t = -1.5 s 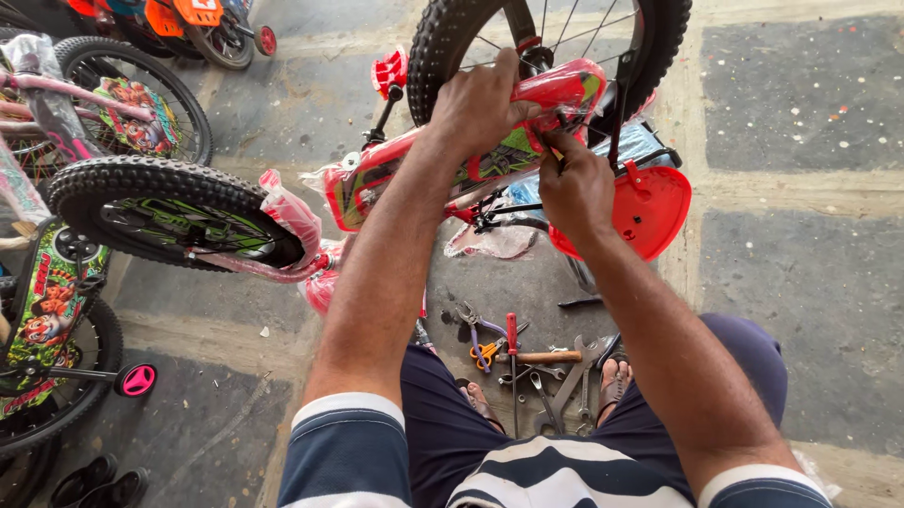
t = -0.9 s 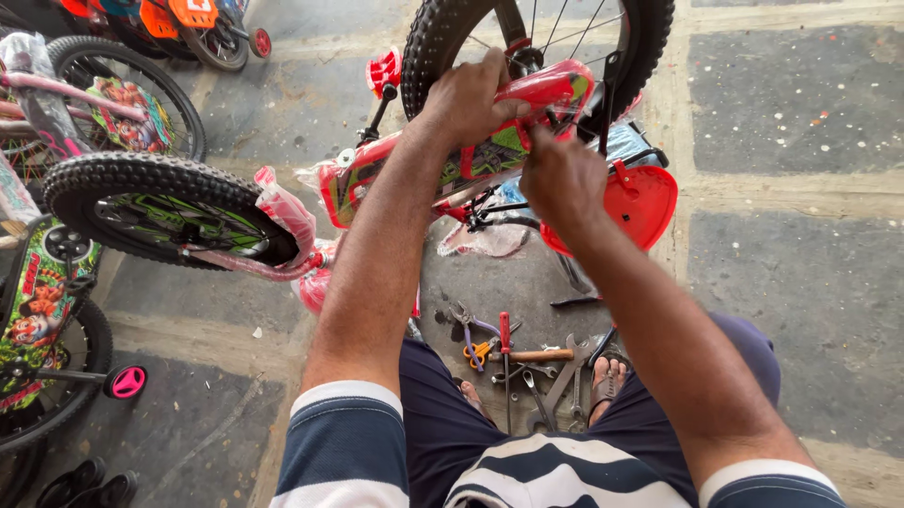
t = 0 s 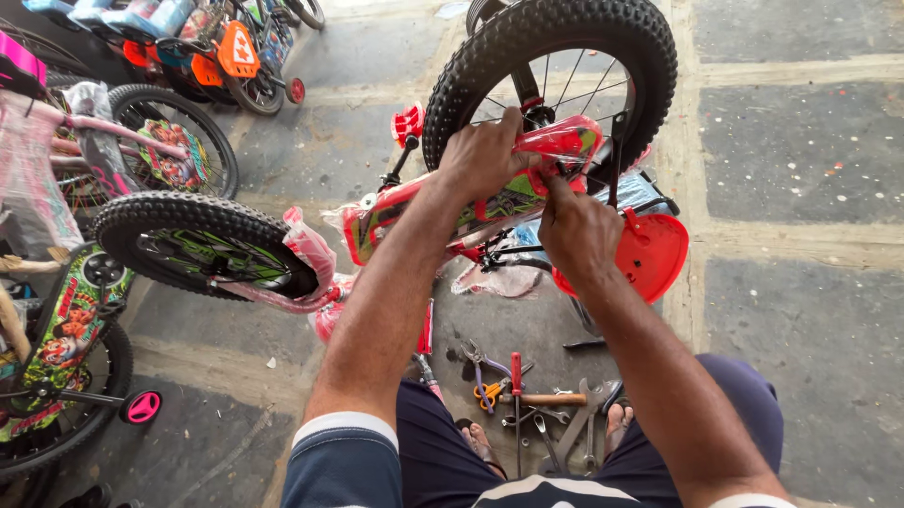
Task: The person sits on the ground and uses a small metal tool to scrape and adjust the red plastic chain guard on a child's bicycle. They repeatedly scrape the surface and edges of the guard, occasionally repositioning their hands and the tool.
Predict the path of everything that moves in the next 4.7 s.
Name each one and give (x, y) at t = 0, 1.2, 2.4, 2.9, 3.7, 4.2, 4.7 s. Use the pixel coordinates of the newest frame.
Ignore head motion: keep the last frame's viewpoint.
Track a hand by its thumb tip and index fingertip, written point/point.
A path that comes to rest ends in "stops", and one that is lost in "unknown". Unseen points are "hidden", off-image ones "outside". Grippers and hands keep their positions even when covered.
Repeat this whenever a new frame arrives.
small metal tool: (559, 171) (548, 176) (565, 188) (575, 176) (573, 183) (551, 193) (533, 213)
left hand: (541, 160)/(510, 130) (541, 163)/(512, 129) (537, 150)/(514, 130) (546, 152)/(527, 132) (532, 168)/(522, 132) (521, 178)/(518, 125) (538, 172)/(520, 130)
right hand: (552, 196)/(548, 177) (546, 197)/(541, 185) (556, 175)/(565, 166) (555, 173)/(564, 170) (553, 176)/(563, 167) (545, 189)/(554, 174) (536, 190)/(551, 167)

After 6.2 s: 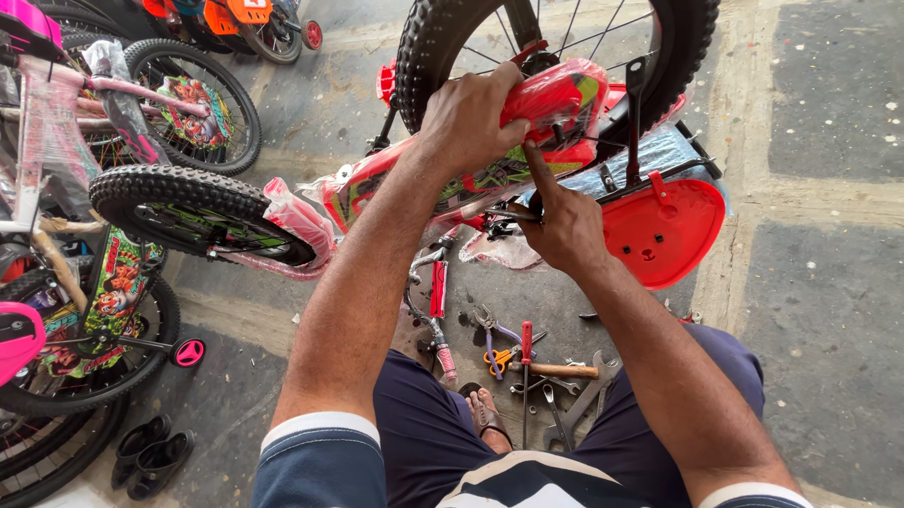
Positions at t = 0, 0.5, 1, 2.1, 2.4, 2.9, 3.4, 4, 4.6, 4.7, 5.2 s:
small metal tool: (517, 213) (516, 214) (537, 209) (553, 137) (561, 136) (558, 137) hidden hidden hidden hidden hidden
right hand: (514, 213)/(534, 141) (516, 214)/(534, 145) (528, 217)/(548, 175) (539, 165)/(534, 155) (549, 172)/(546, 148) (544, 167)/(537, 152) (540, 159)/(532, 147) (540, 165)/(537, 157) (545, 161)/(543, 149) stops

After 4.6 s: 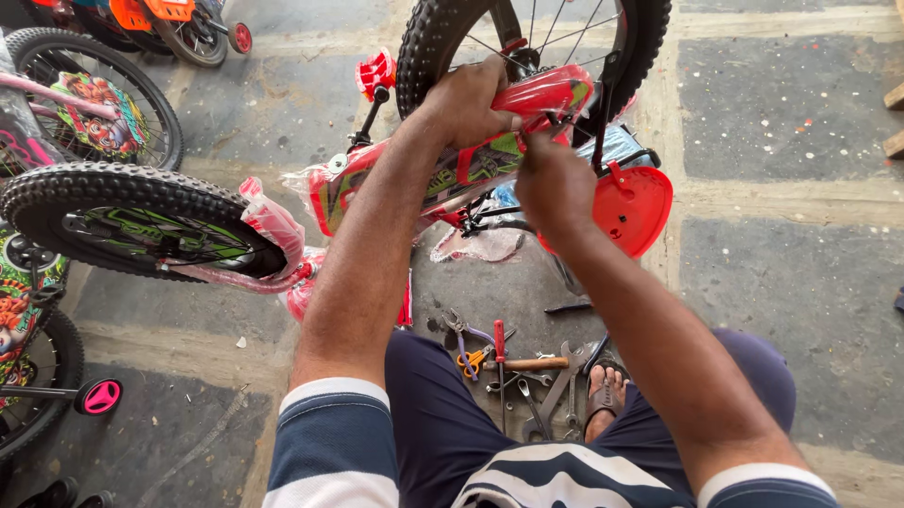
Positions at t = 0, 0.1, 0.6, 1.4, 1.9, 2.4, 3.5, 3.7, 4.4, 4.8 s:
small metal tool: hidden hidden hidden (524, 142) (548, 128) hidden (547, 135) (539, 155) (557, 161) (560, 157)
left hand: (520, 126)/(495, 87) (520, 124)/(496, 85) (519, 122)/(494, 83) (531, 117)/(497, 78) (524, 118)/(499, 93) (508, 136)/(493, 91) (508, 137)/(495, 84) (510, 136)/(495, 85) (505, 135)/(494, 79) (502, 133)/(490, 79)
right hand: (535, 155)/(532, 145) (537, 145)/(531, 139) (533, 149)/(528, 143) (528, 148)/(528, 140) (528, 147)/(527, 140) (527, 143)/(523, 137) (528, 153)/(527, 141) (531, 157)/(531, 138) (529, 159)/(534, 165) (527, 154)/(530, 163)

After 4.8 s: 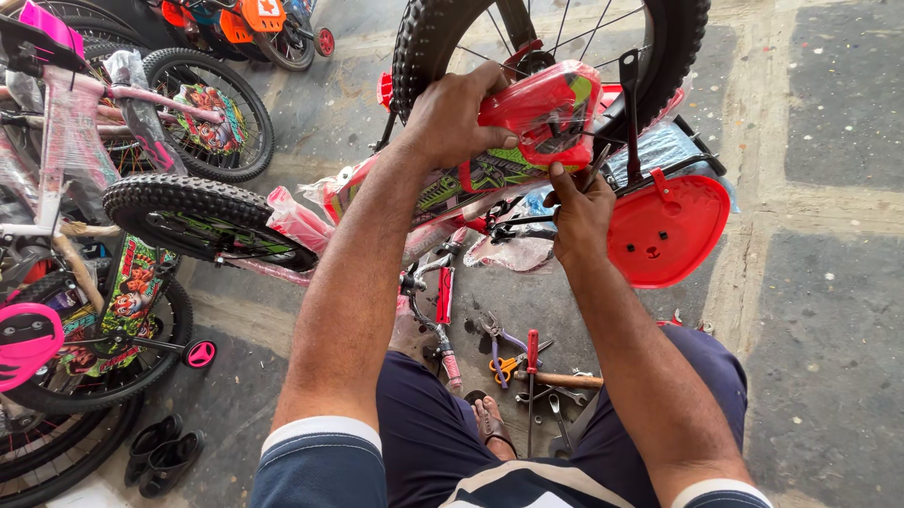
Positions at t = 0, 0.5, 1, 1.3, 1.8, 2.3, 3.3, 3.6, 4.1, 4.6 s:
small metal tool: (595, 167) (594, 167) (601, 171) (520, 230) (495, 277) (597, 180) (598, 144) (588, 147) (614, 133) (599, 118)
left hand: (515, 147)/(502, 87) (513, 149)/(501, 90) (519, 127)/(492, 74) (475, 204)/(495, 215) (445, 208)/(505, 219) (516, 137)/(503, 111) (522, 136)/(532, 69) (522, 136)/(530, 68) (514, 143)/(523, 77) (511, 145)/(524, 84)
right hand: (553, 165)/(560, 173) (554, 165)/(558, 171) (570, 168)/(578, 167) (528, 219)/(530, 221) (515, 272)/(493, 262) (542, 185)/(545, 171) (537, 140)/(543, 130) (535, 136)/(542, 130) (538, 135)/(605, 123) (528, 137)/(578, 99)

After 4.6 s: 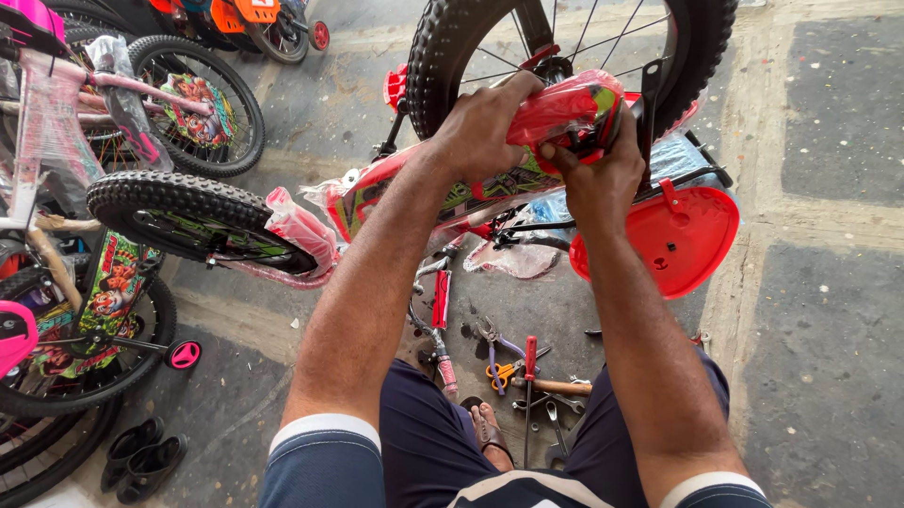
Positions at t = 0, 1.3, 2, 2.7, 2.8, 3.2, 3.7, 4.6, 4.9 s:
small metal tool: (612, 127) (609, 126) (607, 126) (613, 136) (611, 136) (613, 134) (610, 138) (534, 189) (539, 195)
left hand: (519, 152)/(534, 90) (534, 125)/(520, 91) (516, 154)/(513, 94) (520, 148)/(518, 93) (518, 149)/(518, 95) (540, 152)/(517, 94) (537, 149)/(518, 94) (533, 118)/(516, 97) (533, 116)/(515, 98)
right hand: (537, 144)/(590, 107) (536, 143)/(593, 114) (533, 142)/(588, 107) (537, 143)/(594, 117) (537, 142)/(592, 116) (538, 143)/(593, 119) (543, 141)/(598, 115) (540, 152)/(546, 139) (541, 159)/(551, 153)

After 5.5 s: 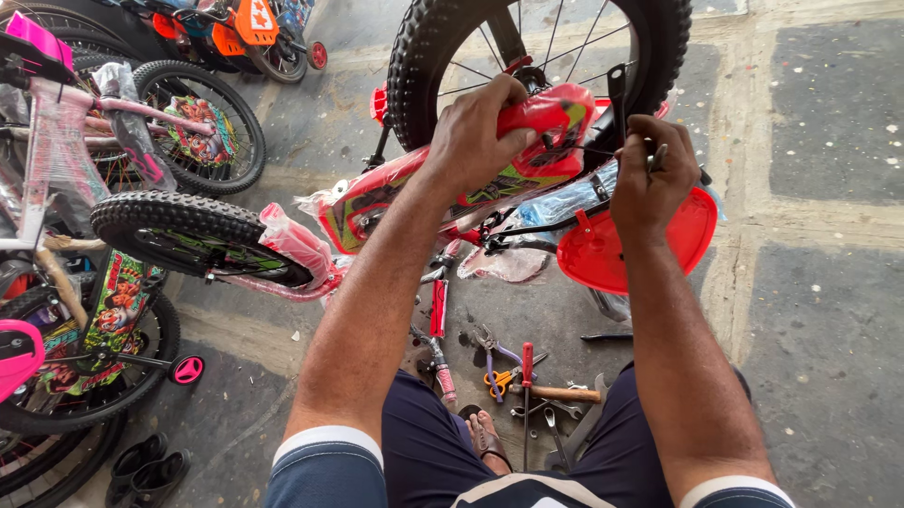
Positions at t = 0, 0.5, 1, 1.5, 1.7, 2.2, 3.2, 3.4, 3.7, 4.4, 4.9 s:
red plastic chain guard: (463, 176) (462, 185) (461, 234) (462, 250) (460, 252) (460, 260) (466, 270) (463, 267) (466, 251) (472, 232) (473, 220)
small metal tool: (657, 158) (599, 165) (611, 287) (606, 325) (608, 335) (605, 333) (595, 347) (601, 337) (611, 312) (618, 261) (670, 200)
left hand: (536, 140)/(520, 102) (529, 159)/(522, 115) (519, 253)/(529, 221) (511, 270)/(514, 243) (513, 280)/(518, 252) (517, 244)/(510, 241) (540, 273)/(504, 244) (496, 257)/(467, 243) (500, 249)/(504, 233) (536, 230)/(528, 195) (539, 218)/(530, 175)
right hand: (638, 134)/(631, 122) (583, 159)/(581, 147) (561, 255)/(592, 200) (569, 281)/(588, 256) (569, 291)/(596, 267) (569, 290)/(590, 262) (564, 296)/(582, 274) (565, 291)/(586, 267) (569, 270)/(594, 239) (575, 215)/(612, 183) (624, 175)/(622, 168)

